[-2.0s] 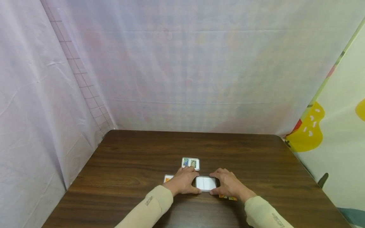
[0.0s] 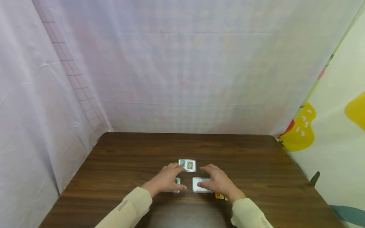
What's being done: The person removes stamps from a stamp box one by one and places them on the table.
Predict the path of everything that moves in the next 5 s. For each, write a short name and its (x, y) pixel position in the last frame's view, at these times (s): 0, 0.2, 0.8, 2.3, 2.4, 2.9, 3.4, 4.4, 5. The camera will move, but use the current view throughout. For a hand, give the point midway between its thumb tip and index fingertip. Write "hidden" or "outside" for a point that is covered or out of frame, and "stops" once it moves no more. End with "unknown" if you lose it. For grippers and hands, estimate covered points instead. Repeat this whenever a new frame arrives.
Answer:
clear plastic box lid: (176, 184) (176, 184) (176, 184) (166, 183) (167, 183) (168, 183) (169, 182) (165, 178) (156, 173)
left hand: (191, 177) (186, 176) (175, 177) (172, 181) (172, 181) (172, 182) (173, 181) (169, 177) (160, 173)
right hand: (203, 175) (197, 176) (186, 179) (183, 183) stops

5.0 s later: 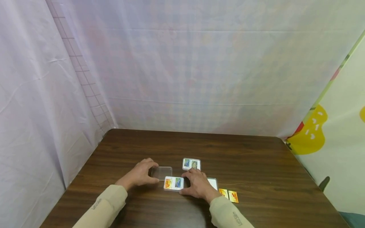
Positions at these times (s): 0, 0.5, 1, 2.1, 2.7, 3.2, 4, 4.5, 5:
clear plastic box lid: (162, 173) (153, 171) (149, 172) (145, 169) stops
left hand: (164, 172) (156, 171) (151, 171) (158, 165) (168, 170) (173, 175) stops

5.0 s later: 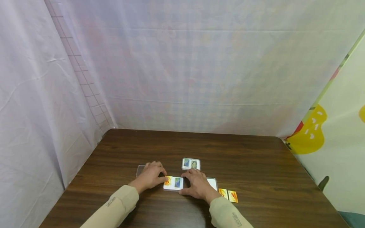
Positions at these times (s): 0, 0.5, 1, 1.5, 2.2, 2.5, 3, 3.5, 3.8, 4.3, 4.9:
yellow-orange stamp: (168, 181) (168, 181) (168, 180) (168, 179) (167, 181) (167, 184) (166, 191) (164, 197) stops
left hand: (173, 176) (173, 176) (173, 174) (172, 173) (171, 176) (171, 178) (170, 186) (168, 191) stops

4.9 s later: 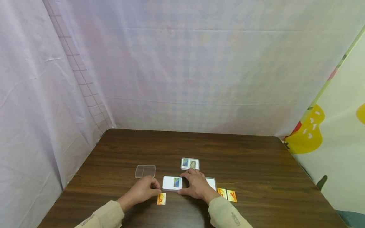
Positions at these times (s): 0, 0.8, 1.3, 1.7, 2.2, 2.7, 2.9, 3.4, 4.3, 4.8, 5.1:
left hand: (166, 189) (174, 180) (177, 175) stops

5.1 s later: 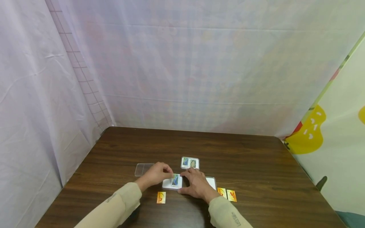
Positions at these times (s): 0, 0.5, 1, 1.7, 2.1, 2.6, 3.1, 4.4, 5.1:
blue-green stamp: (175, 179) (174, 178) (173, 177) (167, 178) (163, 179) (158, 180) (151, 186) (150, 194) (151, 194)
left hand: (179, 174) (177, 173) (176, 173) (170, 174) (166, 174) (161, 176) (154, 182) (154, 187) (154, 180)

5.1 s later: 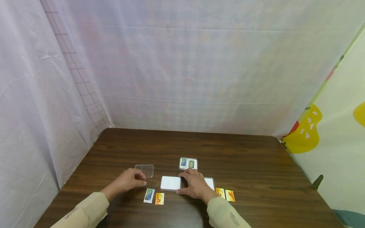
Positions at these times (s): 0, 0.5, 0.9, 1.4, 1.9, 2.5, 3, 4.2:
left hand: (152, 181) (150, 175) (149, 171) (145, 168) (146, 168) (147, 169) (147, 170) (156, 170)

